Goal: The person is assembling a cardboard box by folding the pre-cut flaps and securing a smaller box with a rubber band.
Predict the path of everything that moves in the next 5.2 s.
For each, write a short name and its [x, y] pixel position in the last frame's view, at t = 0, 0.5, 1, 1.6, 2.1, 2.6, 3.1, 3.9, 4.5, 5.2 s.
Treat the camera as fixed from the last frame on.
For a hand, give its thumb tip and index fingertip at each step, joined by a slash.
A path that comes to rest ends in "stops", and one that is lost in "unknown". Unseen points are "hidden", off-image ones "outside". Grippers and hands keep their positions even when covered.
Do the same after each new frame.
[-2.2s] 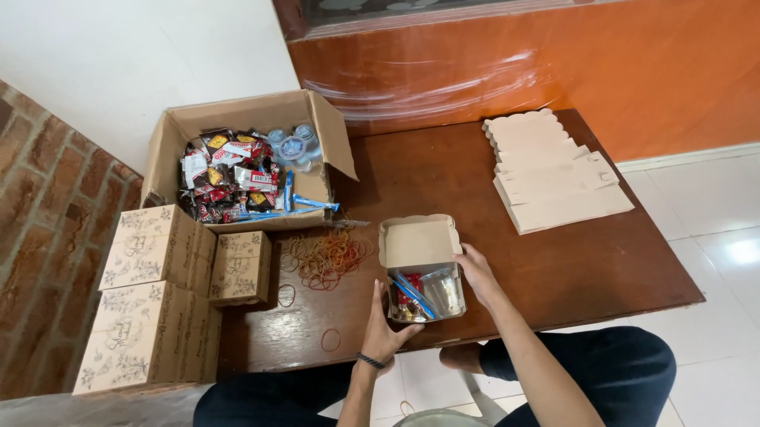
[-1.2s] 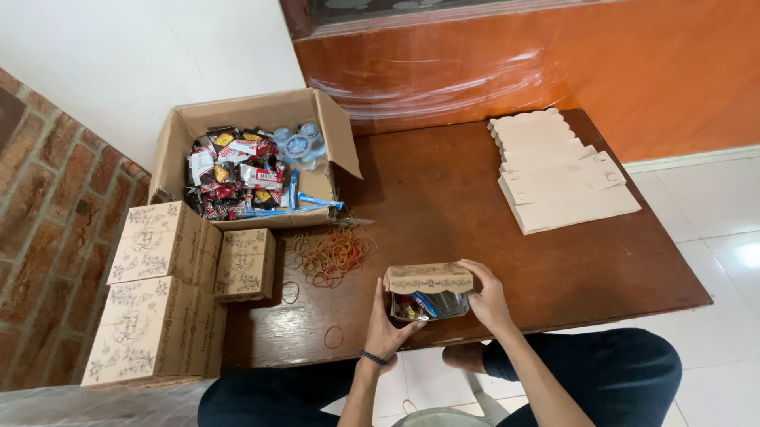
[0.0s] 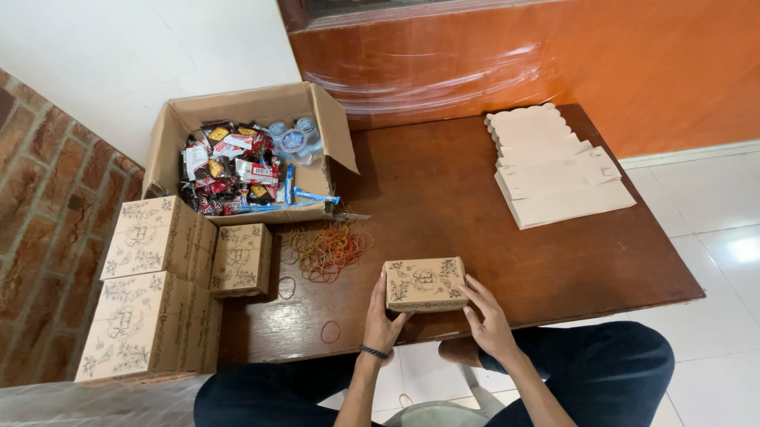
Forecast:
left hand: [413, 307]/[383, 271] [416, 318]/[379, 270] [412, 312]/[394, 277] [411, 315]/[400, 284] [410, 317]/[393, 283] [407, 301]/[395, 266] [406, 279]/[391, 256] [354, 280]/[341, 269] [323, 251]/[328, 251] [333, 253]/[322, 241]
right hand: [464, 306]/[458, 285] [466, 315]/[456, 290] [457, 308]/[457, 284] [450, 317]/[456, 285] [451, 317]/[456, 283] [451, 291]/[458, 262] [435, 277]/[434, 252] [486, 283]/[480, 270] [478, 286]/[470, 275] [473, 285]/[466, 276]

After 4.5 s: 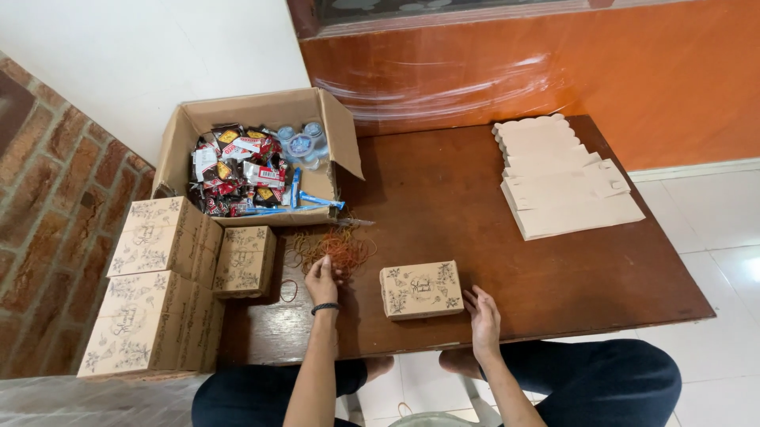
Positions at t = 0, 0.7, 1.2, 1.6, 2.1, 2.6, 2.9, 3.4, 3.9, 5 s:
small floral-printed kraft snack box: [422, 289] [422, 289] [422, 289] [422, 289] [422, 289] [422, 289] [422, 289] [422, 289] [422, 289] [413, 311]
thin rubber band: hidden hidden hidden [341, 252] [372, 249] [439, 286] [441, 287] [453, 284] [457, 293] [449, 287]
left hand: [327, 257]/[332, 256] [337, 259]/[327, 247] [338, 276]/[337, 255] [354, 263]/[354, 267] [377, 254]/[377, 256] [440, 293]/[438, 287] [410, 281]/[425, 289] [415, 251]/[428, 251] [426, 257]/[427, 260] [409, 274]/[413, 272]
right hand: [482, 297]/[475, 285] [477, 296]/[471, 286] [475, 297]/[469, 287] [473, 299]/[470, 287] [484, 300]/[497, 286] [444, 288]/[452, 265] [459, 295]/[456, 286] [454, 335]/[475, 305] [435, 335]/[470, 307] [424, 334]/[474, 285]

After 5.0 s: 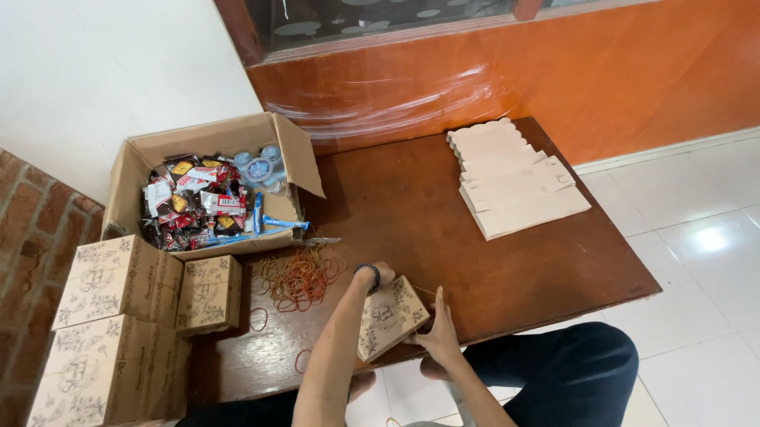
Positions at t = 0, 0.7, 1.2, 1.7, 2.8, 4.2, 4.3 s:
small floral-printed kraft snack box: [387, 318] [385, 319] [384, 317] [387, 321] [402, 303] stops
thin rubber band: [420, 291] [419, 293] [390, 310] [389, 319] hidden hidden hidden
left hand: [381, 283]/[385, 280] [374, 282]/[374, 289] [361, 288]/[377, 294] [368, 295]/[361, 295] [383, 326]/[370, 306] [394, 321]/[368, 304] [387, 318]/[356, 313]
right hand: [400, 340]/[444, 285] [401, 331]/[446, 295] [409, 319]/[417, 295] [412, 312]/[405, 313] [424, 297]/[417, 287] [418, 312]/[425, 302] [417, 313]/[429, 305]

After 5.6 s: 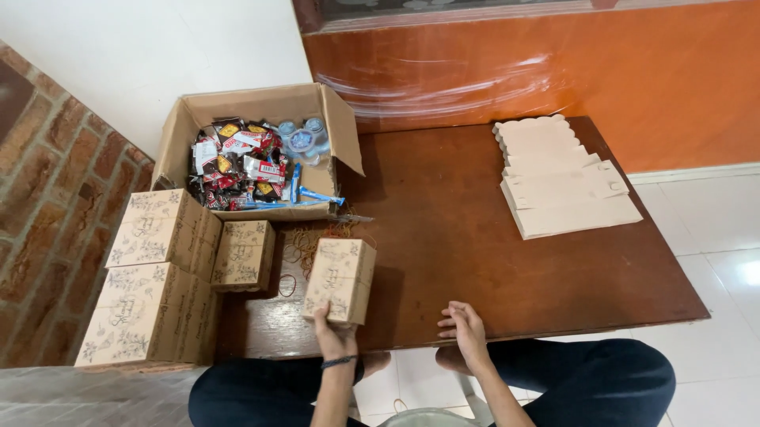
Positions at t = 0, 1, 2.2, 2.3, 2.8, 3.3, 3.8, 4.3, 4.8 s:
small floral-printed kraft snack box: [340, 281] [230, 243] stops
left hand: [327, 305]/[319, 291] [219, 255]/[225, 263] [232, 290]/[224, 309] [276, 283]/[257, 290] [376, 304]/[362, 288] [383, 302]/[371, 285] stops
right hand: [454, 309]/[448, 305] [446, 312]/[445, 305] [449, 311]/[444, 305] [450, 305]/[445, 302] [444, 284]/[439, 288] [521, 235]/[543, 227] [522, 234]/[541, 234] [563, 228]/[557, 235] [556, 227]/[557, 234]

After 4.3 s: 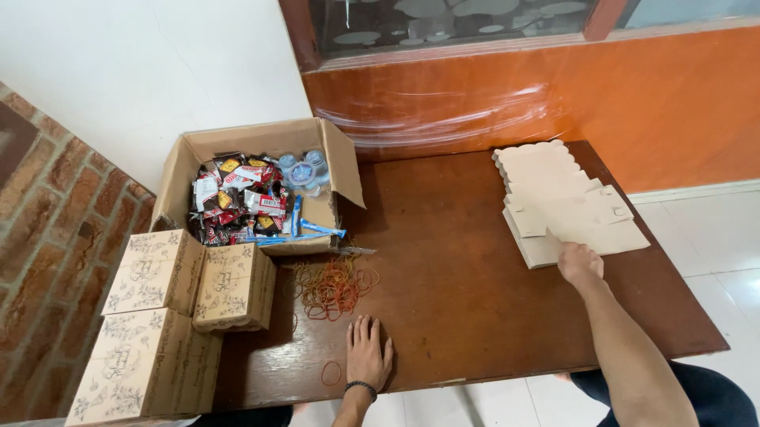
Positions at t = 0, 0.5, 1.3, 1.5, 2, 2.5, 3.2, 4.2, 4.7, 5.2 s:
flat die-cut cardboard box blank: [564, 204] [564, 203] [560, 189] [559, 186] [563, 204] [563, 202] [563, 200] [557, 194] [555, 179] [557, 185]
right hand: [570, 255]/[564, 262] [562, 253]/[564, 260] [597, 205]/[588, 230] [596, 197]/[583, 212] [587, 241]/[587, 232] [585, 265]/[571, 264] [562, 245]/[559, 247] [566, 240]/[582, 248] [582, 210]/[574, 216] [564, 218]/[562, 206]

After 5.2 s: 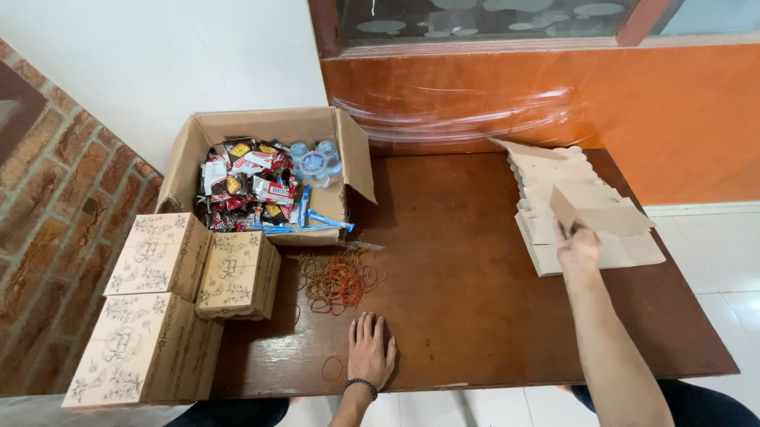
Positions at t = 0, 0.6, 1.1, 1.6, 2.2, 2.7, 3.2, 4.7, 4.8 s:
flat die-cut cardboard box blank: [572, 193] [437, 261] [424, 270] [434, 270] [436, 273] [429, 272] [429, 275] stops
left hand: [393, 338]/[382, 319] [394, 336]/[382, 316] [386, 344]/[373, 312] [394, 326]/[392, 315] [413, 342]/[406, 313] [410, 358]/[406, 312] [397, 318]/[404, 315] [399, 347]/[401, 322] [399, 350]/[401, 324]
right hand: [576, 228]/[575, 215] [432, 318]/[431, 314] [464, 338]/[466, 336] [493, 328]/[497, 329] [477, 333]/[476, 319] [458, 346]/[454, 314] [472, 315]/[462, 305] [459, 348]/[459, 323] [459, 349]/[459, 323]

